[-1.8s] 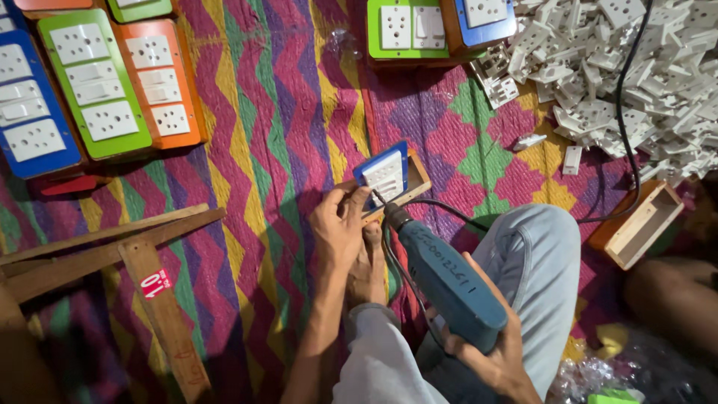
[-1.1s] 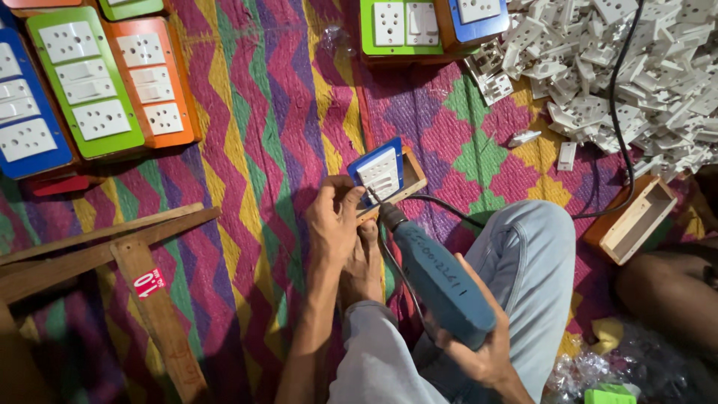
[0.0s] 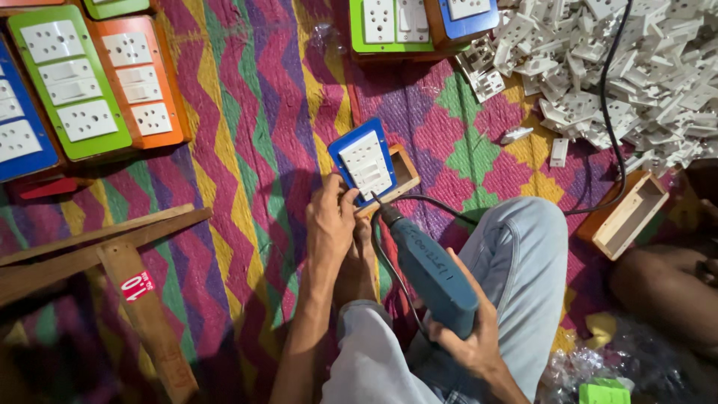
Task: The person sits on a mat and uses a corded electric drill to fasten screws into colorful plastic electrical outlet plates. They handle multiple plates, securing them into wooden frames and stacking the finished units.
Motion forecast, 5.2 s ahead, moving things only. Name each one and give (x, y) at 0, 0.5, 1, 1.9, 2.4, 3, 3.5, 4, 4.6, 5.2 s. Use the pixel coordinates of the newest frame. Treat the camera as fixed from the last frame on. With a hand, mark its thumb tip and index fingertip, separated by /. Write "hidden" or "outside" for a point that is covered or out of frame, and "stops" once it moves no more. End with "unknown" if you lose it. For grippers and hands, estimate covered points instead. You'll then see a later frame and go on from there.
teal corded electric drill: (433, 273) (430, 269) (490, 256) (522, 226) (522, 226) (524, 222) (517, 205) (514, 206) (537, 212) (506, 236)
blue outlet plate: (363, 163) (361, 161) (254, 157) (375, 186) (249, 101) outside outside outside outside outside
wooden box frame: (398, 176) (398, 176) (398, 176) (380, 216) (238, 125) outside outside outside outside hidden
blue outlet plate: (469, 12) (469, 12) (469, 12) (469, 12) (469, 12) (469, 12) (469, 12) (469, 12) (469, 12) outside
wooden box frame: (439, 25) (439, 25) (439, 25) (439, 25) (439, 25) (439, 25) (439, 25) (439, 25) (439, 25) outside
left hand: (353, 189)/(345, 185) (356, 189)/(345, 182) (299, 179)/(280, 165) (406, 211)/(407, 142) (272, 105)/(232, 18) outside outside outside outside outside
right hand: (435, 322)/(451, 253) (432, 320)/(446, 251) (489, 302)/(508, 235) (519, 247)/(527, 216) (452, 228)/(465, 183) (420, 206)/(435, 154) (506, 178)/(537, 130) (528, 174)/(565, 127) (493, 195)/(519, 140) (502, 266)/(515, 195)

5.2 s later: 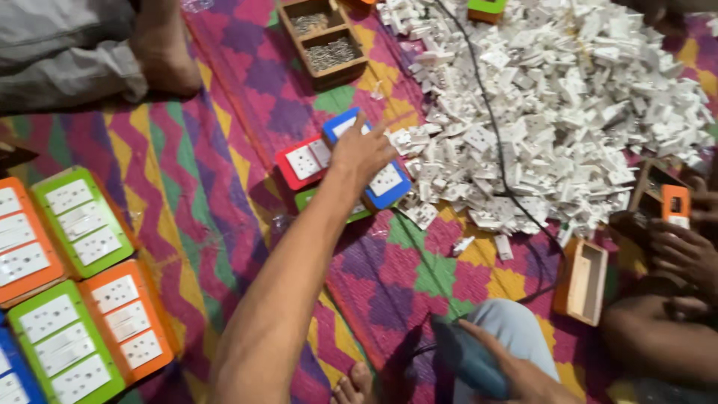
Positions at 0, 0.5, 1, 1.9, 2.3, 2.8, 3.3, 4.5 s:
teal corded electric drill: (469, 357) (482, 376) (456, 380) outside outside outside outside outside
blue outlet plate: (366, 159) (356, 312) (337, 340) (343, 346) (344, 358) (350, 352) (350, 350) (348, 356)
wooden box frame: (359, 172) (347, 258) (336, 339) (295, 336) (328, 307) stops
left hand: (379, 160)/(393, 150) (373, 336)/(349, 280) (360, 335)/(343, 301) (373, 338)/(352, 311) (372, 354)/(353, 319) (354, 357)/(339, 334) (345, 352)/(335, 334) (337, 369)/(324, 353)
right hand: (479, 391)/(460, 314) outside/(470, 335) outside/(458, 360) outside/(448, 374) outside/(444, 382) outside/(438, 396) outside/(433, 403) outside

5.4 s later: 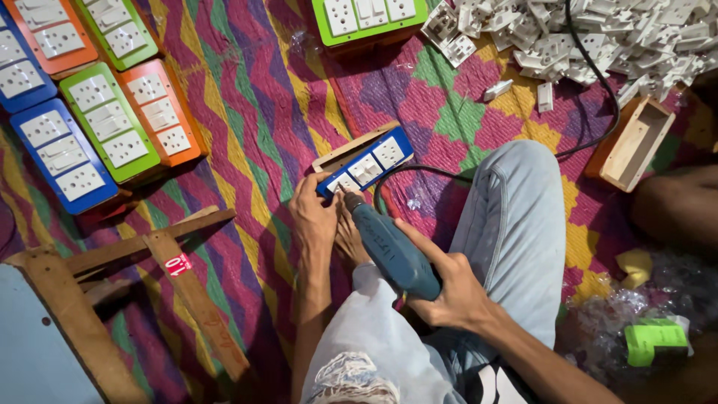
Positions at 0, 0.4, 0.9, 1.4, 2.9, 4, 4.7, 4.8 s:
teal corded electric drill: (393, 251) (399, 250) (454, 234) (449, 228) (452, 230) (445, 224) stops
blue outlet plate: (365, 167) (368, 167) (378, 143) (396, 138) (397, 143) (391, 136) (387, 133) (386, 132)
left hand: (341, 190)/(328, 174) (341, 189)/(332, 175) (372, 124)/(369, 104) (381, 133)/(373, 122) (378, 137)/(366, 151) (376, 140)/(364, 144) stops
right hand: (412, 293)/(401, 217) (418, 292)/(409, 219) (461, 281)/(473, 208) (460, 277)/(471, 205) (457, 271)/(474, 206) (456, 270)/(463, 201) (444, 267)/(460, 203) (445, 268)/(459, 203)

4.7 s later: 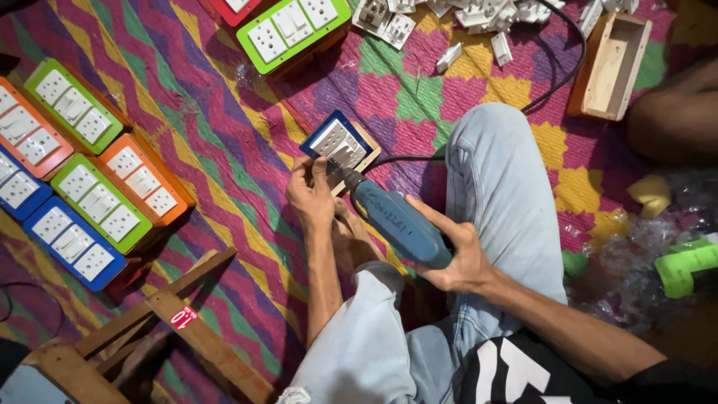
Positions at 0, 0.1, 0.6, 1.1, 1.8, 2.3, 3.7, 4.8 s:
teal corded electric drill: (399, 224) (401, 224) (399, 223) (398, 225) (394, 220) (415, 201) (435, 191) (433, 183)
blue outlet plate: (337, 143) (335, 142) (334, 141) (332, 145) (325, 134) (299, 118) (342, 172) (276, 160)
wooden box frame: (349, 159) (349, 159) (349, 159) (349, 159) (349, 159) (349, 159) (349, 159) (291, 171)
left hand: (322, 157)/(320, 162) (321, 157)/(318, 162) (323, 156)/(322, 161) (326, 158)/(322, 166) (332, 168)/(323, 166) (293, 154)/(284, 146) (366, 190)/(363, 182) (328, 158)/(298, 105)
right hand: (415, 264)/(411, 198) (416, 265)/(411, 198) (421, 262)/(409, 195) (418, 264)/(408, 198) (414, 258)/(402, 192) (428, 245)/(431, 175) (438, 231)/(451, 169) (430, 216)/(439, 165)

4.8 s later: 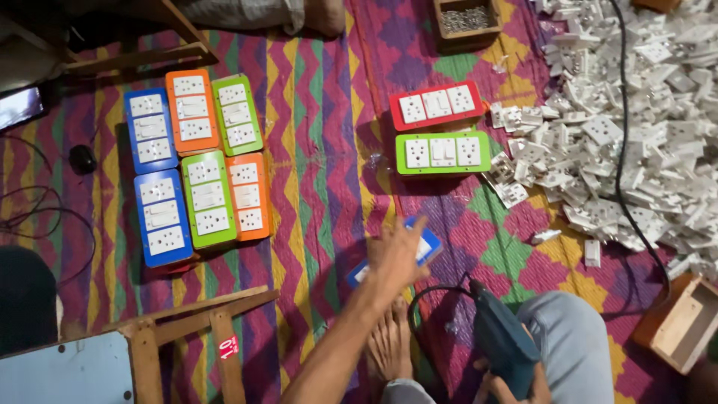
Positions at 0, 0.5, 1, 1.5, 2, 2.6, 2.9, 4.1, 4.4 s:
teal corded electric drill: (505, 340) (498, 330) (492, 320) (494, 325) (499, 365) (518, 356) (526, 371) (498, 375) (485, 374)
blue outlet plate: (393, 256) (243, 112) (232, 121) (238, 120) (242, 135) stops
wooden box frame: (393, 267) (264, 113) (263, 118) (262, 123) stops
green outlet plate: (442, 151) (442, 151) (442, 151) (442, 151) (454, 168) (413, 275) (413, 274) (421, 283) (421, 285)
wooden box frame: (443, 175) hidden hidden hidden hidden (418, 292) (380, 293) (413, 273) (413, 273)
left hand: (422, 268)/(419, 212) (269, 94)/(241, 54) (248, 109)/(233, 72) (261, 120)/(251, 80) (461, 191)/(466, 144) (419, 284)/(422, 242) (435, 286)/(429, 249) (423, 292)/(418, 269) (421, 296)/(417, 273)
right hand: (490, 371)/(515, 325) (408, 303)/(402, 315) (412, 272)/(399, 273) (414, 286)/(402, 288) (414, 316)/(406, 323) (501, 370)/(482, 354) outside/(504, 392) outside/(506, 350) outside/(496, 347)

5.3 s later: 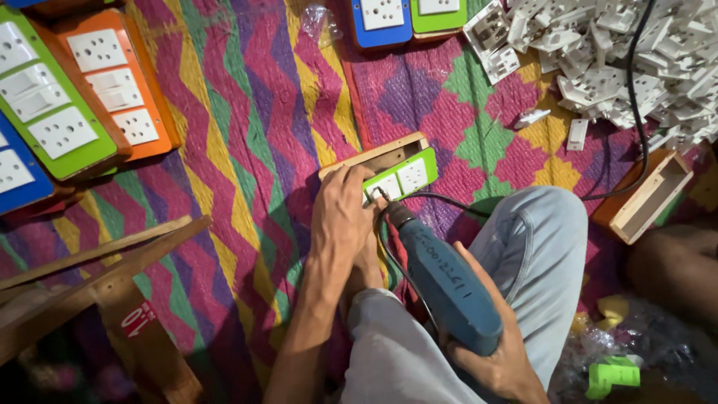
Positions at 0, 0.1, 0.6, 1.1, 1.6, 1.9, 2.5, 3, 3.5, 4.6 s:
teal corded electric drill: (449, 283) (448, 284) (451, 281) (454, 285) (448, 282) (446, 290) (424, 286) (422, 287) (417, 281) (486, 274)
green outlet plate: (384, 186) (383, 188) (387, 184) (385, 187) (383, 186) (383, 187) (379, 187) (381, 188) (382, 186) (390, 128)
left hand: (379, 200)/(366, 175) (378, 201)/(365, 176) (376, 197)/(367, 176) (380, 200)/(367, 177) (381, 199)/(366, 179) (369, 205)/(363, 176) (351, 209)/(337, 188) (353, 209)/(337, 189) (352, 204)/(338, 185) (380, 151)/(350, 103)
right hand: (450, 349)/(459, 251) (451, 350)/(460, 251) (454, 351)/(464, 250) (460, 352)/(462, 251) (454, 349)/(459, 252) (453, 354)/(455, 255) (434, 345)/(432, 251) (429, 344)/(432, 252) (419, 337)/(424, 245) (484, 335)/(494, 236)

